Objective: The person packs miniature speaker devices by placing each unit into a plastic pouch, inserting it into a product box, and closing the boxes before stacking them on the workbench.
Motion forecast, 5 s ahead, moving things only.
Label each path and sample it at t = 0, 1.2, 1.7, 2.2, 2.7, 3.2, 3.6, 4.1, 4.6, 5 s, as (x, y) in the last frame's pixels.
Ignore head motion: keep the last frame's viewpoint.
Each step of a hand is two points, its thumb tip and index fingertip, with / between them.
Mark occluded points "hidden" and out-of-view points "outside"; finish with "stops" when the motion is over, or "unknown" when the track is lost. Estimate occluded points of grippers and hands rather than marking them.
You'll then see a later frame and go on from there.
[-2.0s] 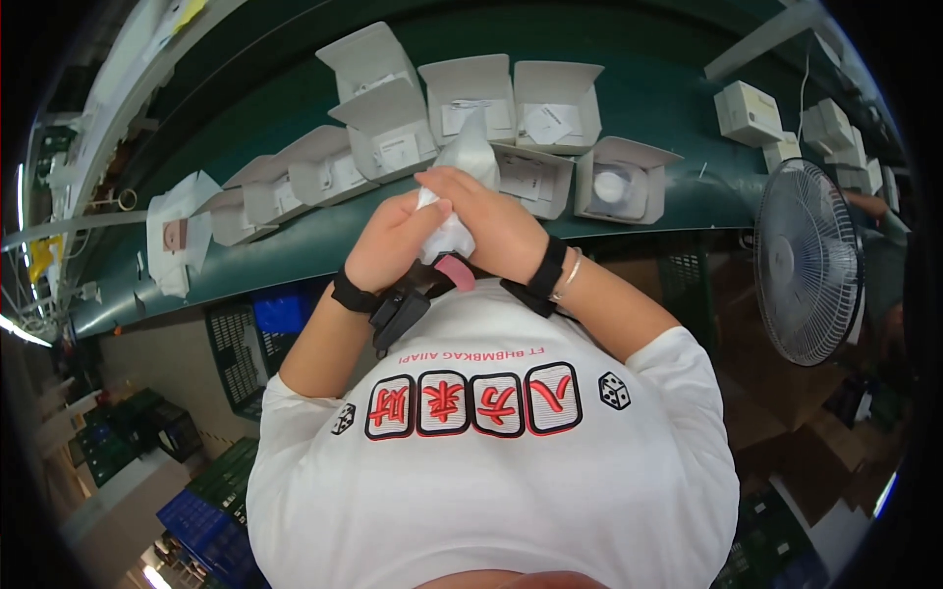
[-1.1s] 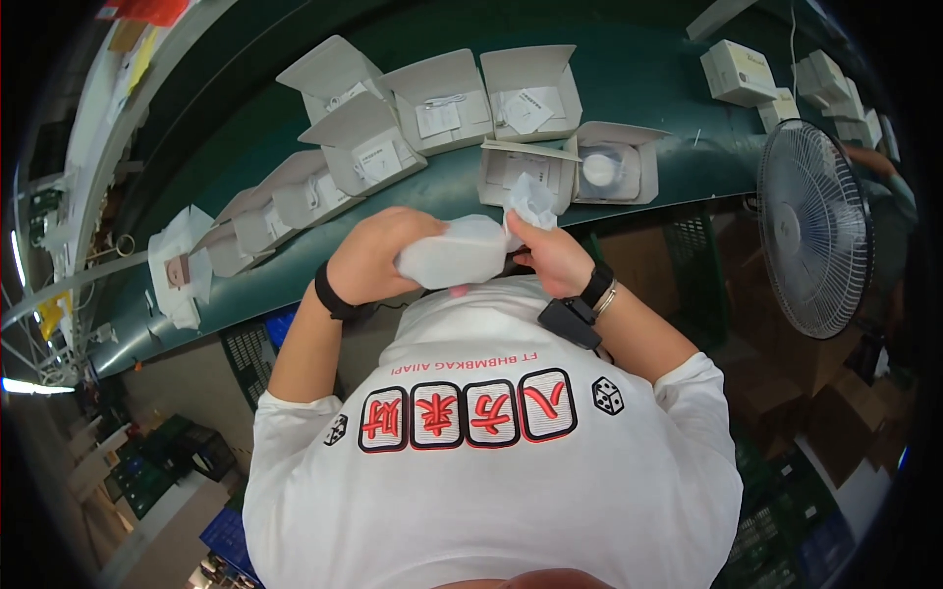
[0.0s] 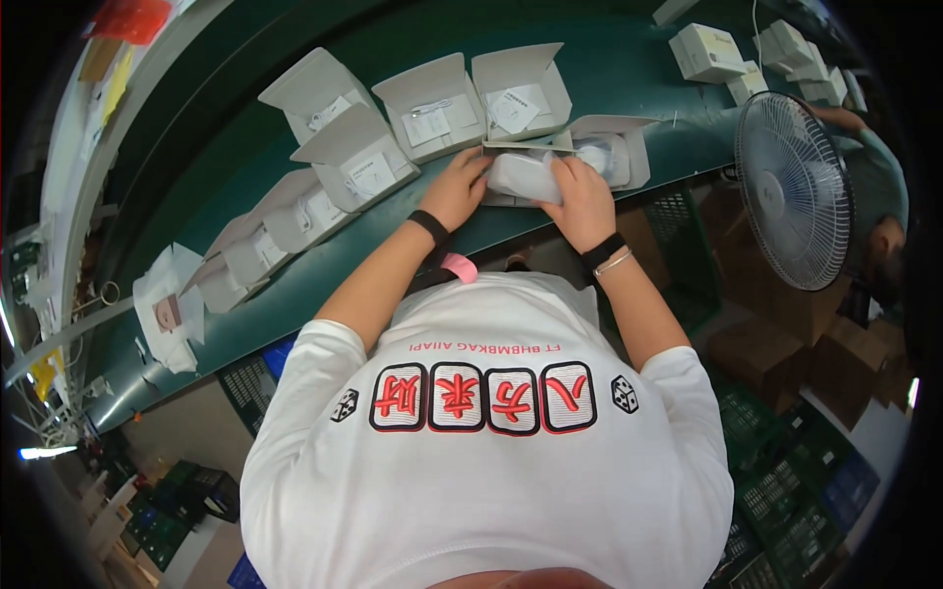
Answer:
mini speaker in white plastic pouch: (525, 177) (489, 207) (482, 210) (492, 204) (492, 204) hidden hidden hidden hidden hidden
white and yellow Blessed product box: (525, 171) (493, 207) (490, 208) (490, 201) (493, 202) stops
left hand: (482, 181)/(488, 156) (458, 228)/(448, 202) (455, 226)/(443, 201) (494, 238)/(483, 199) (504, 237)/(504, 190) (507, 236)/(502, 190) (472, 269)/(470, 230) (480, 237)/(488, 201) stops
right hand: (542, 203)/(553, 166) (532, 207)/(532, 184) (512, 207)/(494, 176) (510, 214)/(488, 168) (518, 193)/(534, 161) (523, 183)/(515, 173) (530, 225)/(530, 202) (529, 230)/(534, 210) stops

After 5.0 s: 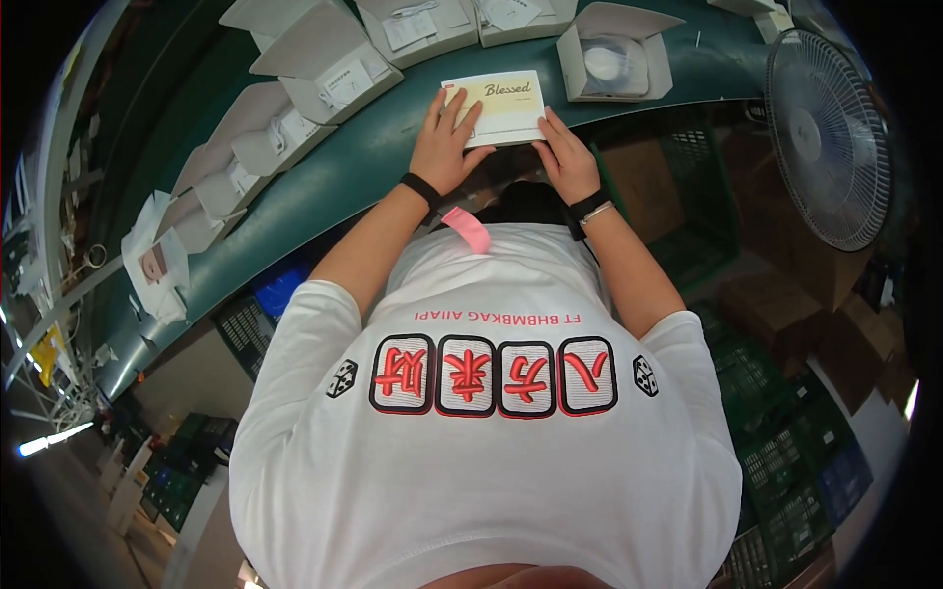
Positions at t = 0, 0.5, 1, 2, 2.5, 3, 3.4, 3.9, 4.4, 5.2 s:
white and yellow Blessed product box: (494, 110) (487, 110) (489, 117) (485, 121) (485, 121) (481, 123) (490, 125) (451, 105) (438, 118) (438, 118)
white and yellow Blessed product box: (614, 60) (614, 60) (614, 60) (614, 60) (614, 60) (614, 60) (614, 60) (614, 60) (577, 72) (586, 72)
right hand: (538, 145)/(541, 122) (531, 141)/(535, 120) (520, 149)/(516, 122) (510, 152)/(505, 126) (509, 153)/(505, 125) (508, 155)/(501, 126) (525, 160)/(508, 132) (600, 103)/(622, 83) (601, 101)/(596, 81) (624, 27)/(604, 31)

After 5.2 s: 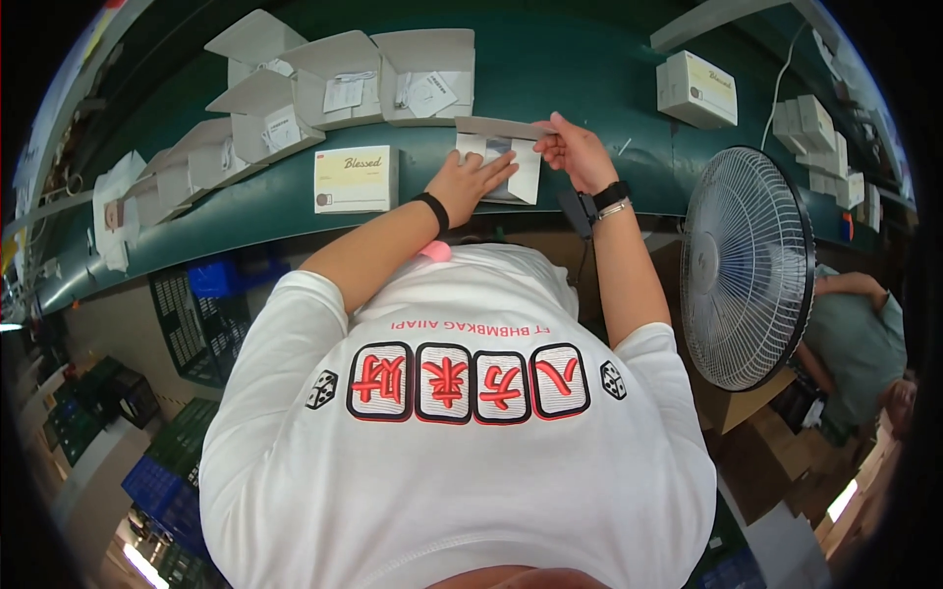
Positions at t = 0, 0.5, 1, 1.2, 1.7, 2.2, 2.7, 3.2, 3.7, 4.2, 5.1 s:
left hand: (470, 191)/(513, 164) (454, 217)/(470, 187) (472, 197)/(490, 162) (472, 196)/(490, 163) (470, 196)/(486, 162) (473, 199)/(491, 169) (476, 198)/(489, 167) (486, 193)/(491, 159) (478, 192)/(489, 160) (478, 198)/(493, 162) (506, 211)/(524, 173)
right hand: (549, 122)/(533, 123) (528, 192)/(528, 168) (517, 200)/(528, 178) (518, 200)/(531, 179) (515, 200)/(526, 183) (514, 204)/(523, 191) (520, 200)/(526, 186) (528, 194)/(532, 178) (523, 196)/(526, 182) stops

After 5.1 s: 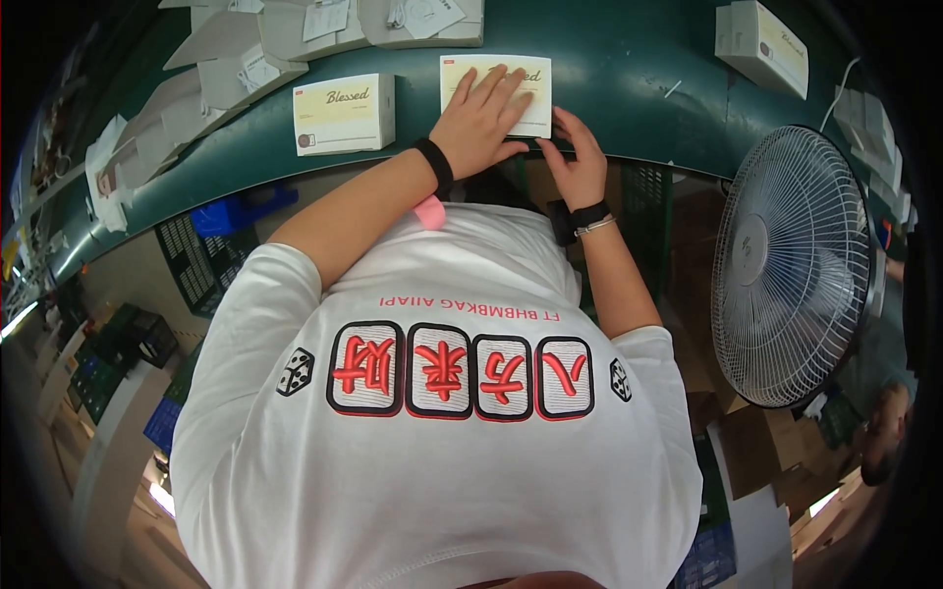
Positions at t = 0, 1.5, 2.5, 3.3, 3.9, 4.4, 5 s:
white and yellow Blessed product box: (343, 113) (343, 113) (349, 152) (765, 52) (778, 32) stops
white and yellow Blessed product box: (495, 97) (497, 101) (344, 109) (789, 19) (808, 33) stops
open white box with leaflets: (427, 16) (427, 16) (427, 16) (427, 16) (427, 16) (423, 6) (444, 74)
left hand: (525, 151)/(547, 102) (459, 122)/(458, 108) (321, 135)/(340, 125) (776, 12)/(763, 25) (618, 86)/(618, 83) (364, 108)/(368, 85) (305, 187)/(301, 171)
right hand: (542, 141)/(551, 114) (534, 124)/(539, 110) (388, 137)/(406, 129) (822, 77)/(820, 82) (808, 107)/(793, 95) (468, 43)/(509, 21) (516, 96)/(517, 75)

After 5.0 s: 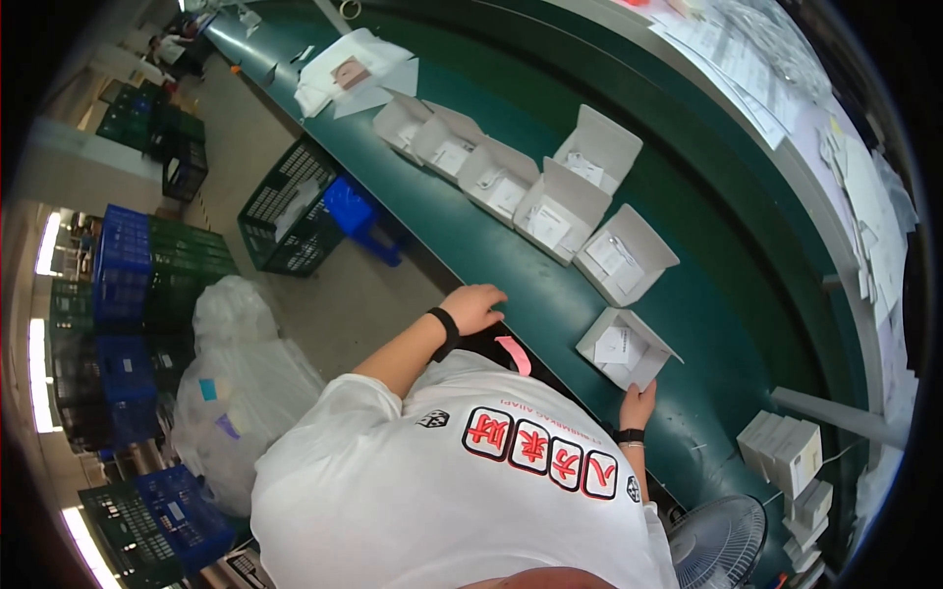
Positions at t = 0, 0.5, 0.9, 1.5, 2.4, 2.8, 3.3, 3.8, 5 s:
open white box with leaflets: (625, 350) (597, 317) (582, 307) stops
mini speaker in white plastic pouch: hidden hidden hidden hidden (344, 205) (344, 205) (382, 225) (329, 202) (286, 223)
mini speaker in white plastic pouch: hidden hidden hidden hidden (332, 205) (332, 205) (332, 205) (332, 205) (313, 212)
left hand: (499, 321)/(504, 306) (418, 221)/(419, 212) (399, 220)/(398, 218) (327, 306)/(330, 312) (278, 308)/(280, 311) (259, 279)/(263, 282) (256, 260)/(258, 259) (284, 224)/(293, 226) (294, 225)/(301, 223)
right hand: (635, 384)/(646, 371) (594, 360)/(614, 360) (523, 319)/(526, 326) (445, 274)/(453, 266) (318, 221)/(323, 222) (340, 211)/(348, 210) (390, 226)/(395, 224) (328, 211)/(330, 210) (311, 219)/(313, 220)

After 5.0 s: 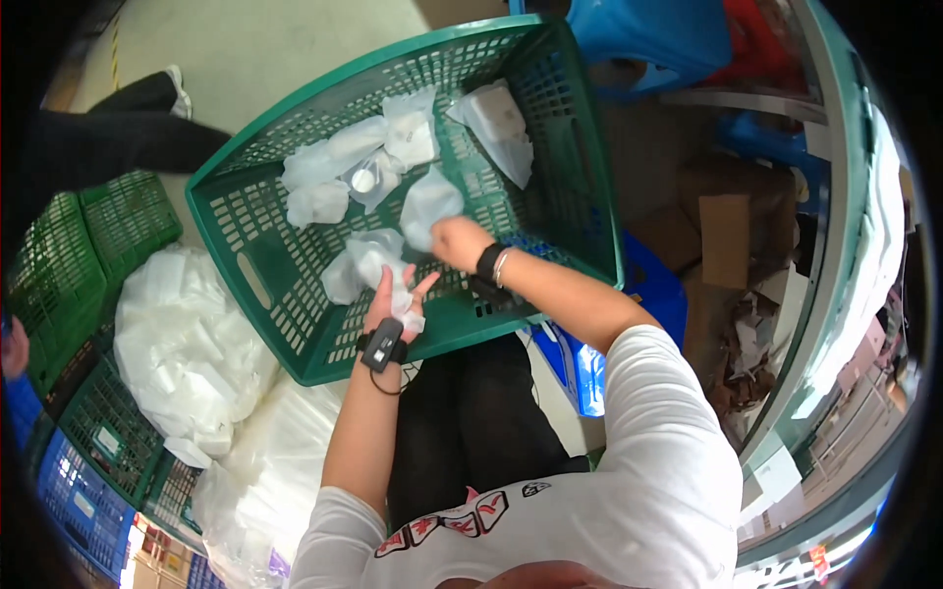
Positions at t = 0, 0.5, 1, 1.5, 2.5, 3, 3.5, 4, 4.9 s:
mini speaker in white plastic pouch: (377, 265) (415, 246) (351, 318) (345, 330) (307, 362) (717, 522) (802, 526) (832, 364) (807, 345)
mini speaker in white plastic pouch: (432, 208) (464, 230) (367, 263) (345, 285) (306, 361) (709, 463) (792, 516) (832, 357) (807, 345)
mini speaker in white plastic pouch: (495, 122) (529, 116) (434, 205) (386, 289) (323, 357) (697, 473) (783, 527) (832, 360) (807, 345)
mini speaker in white plastic pouch: (411, 133) (411, 133) (411, 133) (411, 133) (528, 486) outside outside outside outside
left hand: (398, 269)/(413, 259) (438, 273)/(454, 270) (379, 303)/(397, 294) (363, 349)/(378, 331) (288, 377)/(298, 360) (588, 584)/(651, 544) (848, 494)/(837, 513) (867, 344)/(855, 343) (794, 364)/(761, 354)
right hand: (436, 245)/(439, 244) (533, 168)/(550, 169) (458, 212)/(464, 222) (434, 224)/(429, 213) (476, 499)/(493, 488) outside outside outside (687, 586)/(682, 588)

